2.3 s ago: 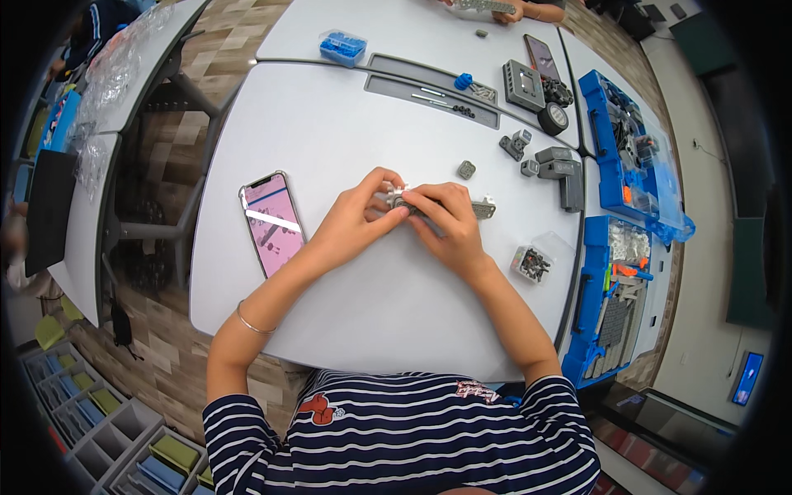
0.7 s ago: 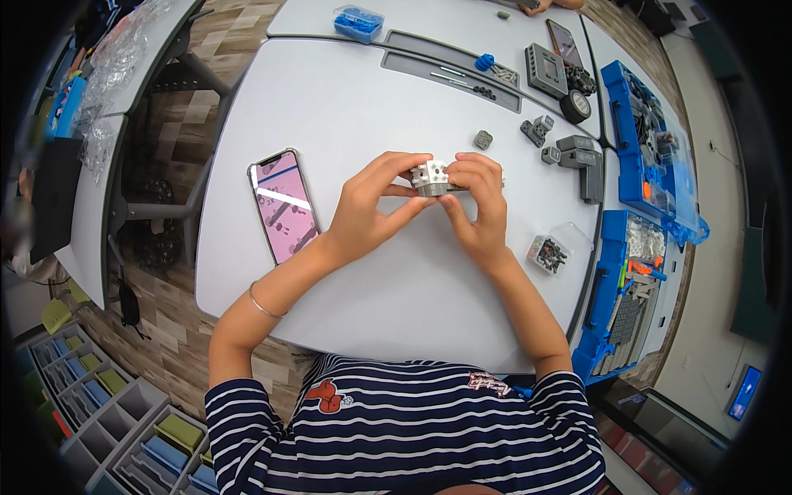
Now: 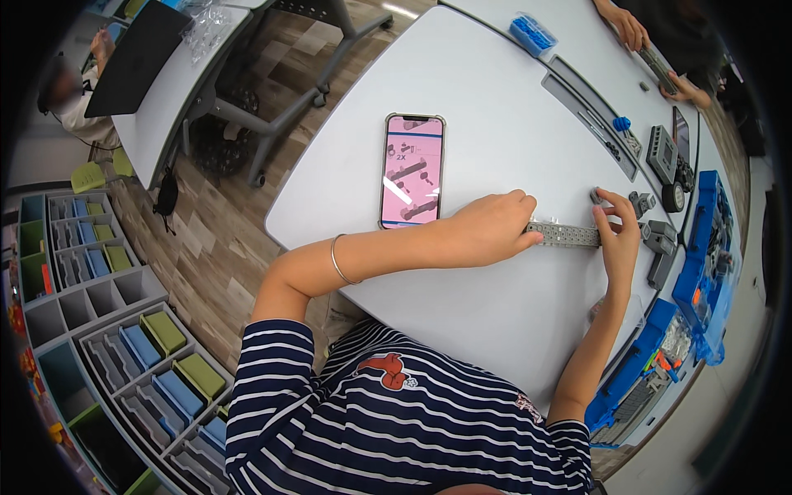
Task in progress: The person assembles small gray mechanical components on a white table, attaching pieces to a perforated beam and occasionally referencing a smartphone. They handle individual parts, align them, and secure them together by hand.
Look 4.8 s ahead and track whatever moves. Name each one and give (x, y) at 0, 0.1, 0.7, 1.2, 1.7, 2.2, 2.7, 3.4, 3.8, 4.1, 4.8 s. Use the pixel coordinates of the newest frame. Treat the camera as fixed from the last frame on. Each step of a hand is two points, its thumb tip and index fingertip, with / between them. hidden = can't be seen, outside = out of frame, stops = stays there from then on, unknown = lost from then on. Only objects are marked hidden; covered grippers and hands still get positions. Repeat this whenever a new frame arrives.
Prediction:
small gray square block: (595, 196) (596, 199) (613, 214) (611, 228) (608, 248) (607, 259) (610, 257) (608, 255) (609, 254) (608, 257) (593, 260)
left hand: (534, 240)/(519, 219) (534, 242)/(519, 220) (531, 233)/(522, 210) (485, 213)/(497, 183) (411, 221)/(415, 199) (405, 202)/(408, 182) (414, 200)/(407, 157) (425, 216)/(419, 178) (419, 204)/(411, 169) (417, 191)/(414, 161) (539, 249)/(557, 215)
right hand: (597, 209)/(598, 192) (595, 209)/(597, 194) (605, 220)/(615, 205) (607, 232)/(615, 221) (606, 250)/(616, 245) (606, 261)/(616, 257) (609, 259)/(618, 253) (608, 257)/(616, 251) (608, 257)/(617, 250) (614, 258)/(614, 246) (589, 258)/(599, 237)

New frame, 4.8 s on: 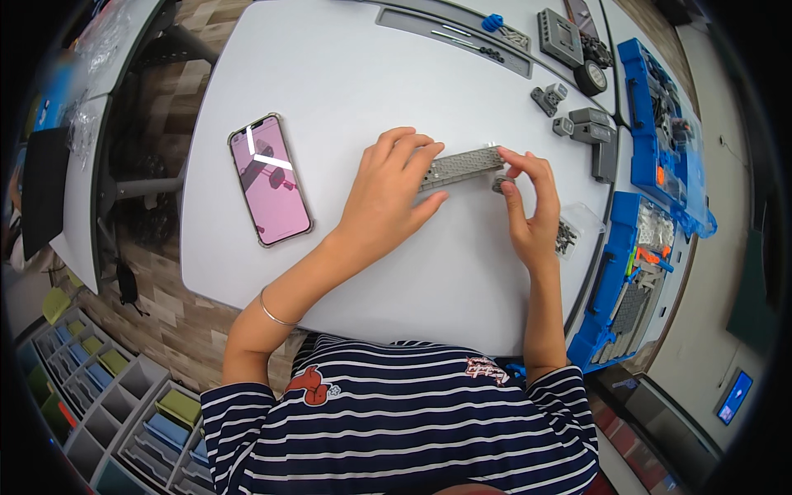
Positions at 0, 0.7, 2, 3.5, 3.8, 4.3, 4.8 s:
gray perforated beam assembly: (453, 167) (451, 169) (453, 166) (438, 191) (439, 185) (444, 183) (446, 183)
small gray square block: (501, 184) (493, 183) (479, 160) (458, 191) (459, 189) (463, 180) (460, 178)
left hand: (438, 194)/(441, 151) (438, 191)/(440, 157) (438, 189)/(442, 154) (451, 205)/(436, 194) (444, 193)/(432, 189) stops
right hand: (503, 182)/(503, 154) (496, 180)/(498, 150) (475, 152)/(478, 125) (463, 194)/(459, 176) (463, 199)/(461, 174) (454, 183)/(464, 166) (463, 178)/(463, 157)

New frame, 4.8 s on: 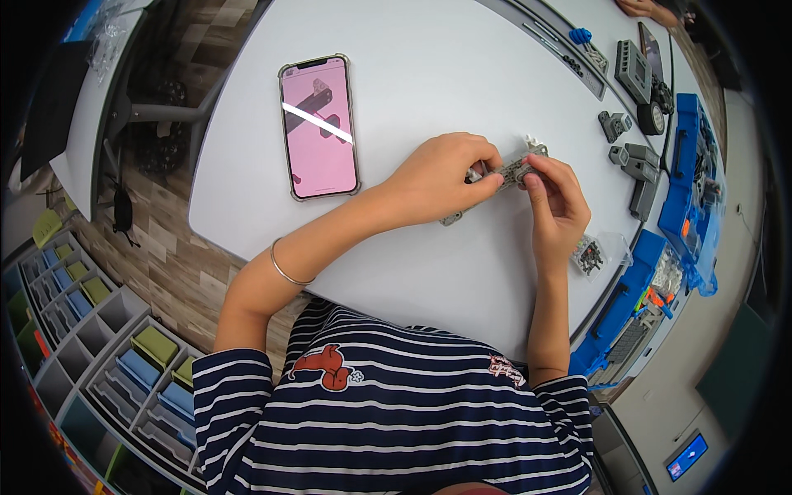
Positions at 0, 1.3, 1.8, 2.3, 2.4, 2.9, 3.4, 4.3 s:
left hand: (501, 183)/(490, 174) (512, 187)/(508, 180) (526, 193)/(513, 181) (522, 195)/(512, 186) stops
right hand: (522, 177)/(529, 157) (535, 172)/(559, 136) (528, 175)/(547, 138) stops

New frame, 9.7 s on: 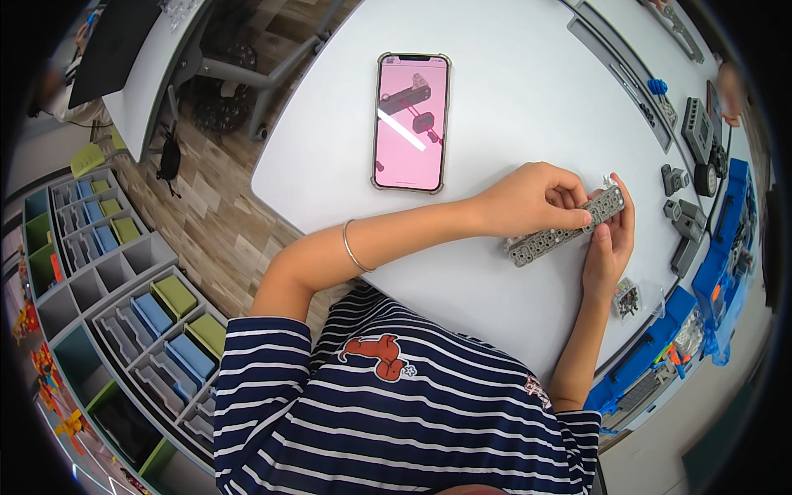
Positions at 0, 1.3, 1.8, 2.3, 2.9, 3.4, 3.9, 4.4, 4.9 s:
gray perforated beam assembly: (569, 225) (577, 228) (579, 232) (577, 221) (553, 221) (553, 228) (543, 225) stops
small gray square block: hidden hidden (562, 153) (562, 153) (565, 190) (564, 188) (559, 192) (556, 186) (550, 181)
left hand: (588, 224)/(580, 222) (576, 226)/(579, 214) (574, 216)/(576, 208) (537, 134)/(544, 116) (550, 191)/(580, 186) (551, 193)/(576, 182) (552, 189)/(570, 185) (555, 182)/(566, 180) (545, 174)/(560, 175)
right hand: (598, 222)/(610, 178) (595, 224)/(609, 178) (595, 222)/(610, 179) (588, 208)/(609, 180) (582, 209)/(597, 188) (586, 212)/(603, 188) (587, 211)/(597, 194) (604, 216)/(599, 207) (590, 216)/(591, 203)

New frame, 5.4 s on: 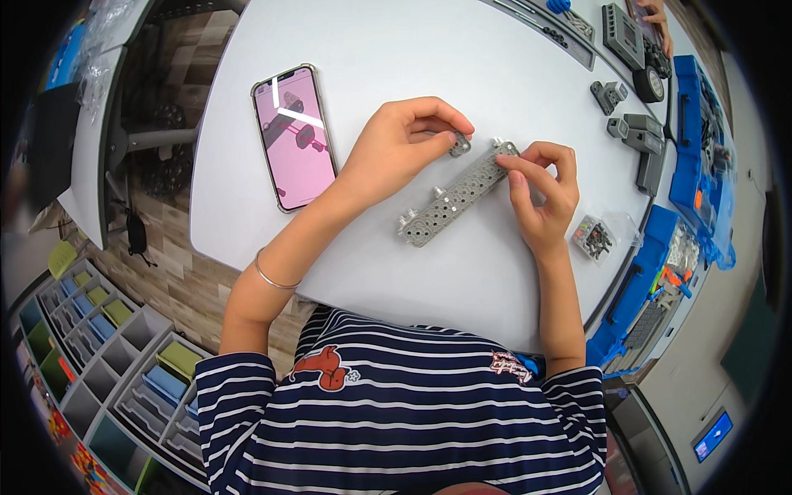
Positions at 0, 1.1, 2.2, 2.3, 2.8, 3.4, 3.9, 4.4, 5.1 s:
small gray square block: (459, 145) (483, 178) (478, 177) (480, 176) (488, 173) (488, 175) (479, 181) (477, 186) (477, 191)
left hand: (452, 139)/(468, 133) (462, 143)/(466, 132) (473, 166)/(476, 162) (476, 168)/(476, 164) (480, 177)/(468, 170) (479, 169)/(468, 177) (474, 163)/(473, 162) (478, 181)/(475, 171) (475, 191)/(471, 181)
right hand: (508, 174)/(502, 157) (475, 194)/(493, 162) (472, 197)/(490, 169) (474, 196)/(491, 167) (494, 188)/(490, 152) (478, 194)/(487, 151) (470, 197)/(474, 155) (468, 197)/(473, 159) (511, 175)/(531, 123)

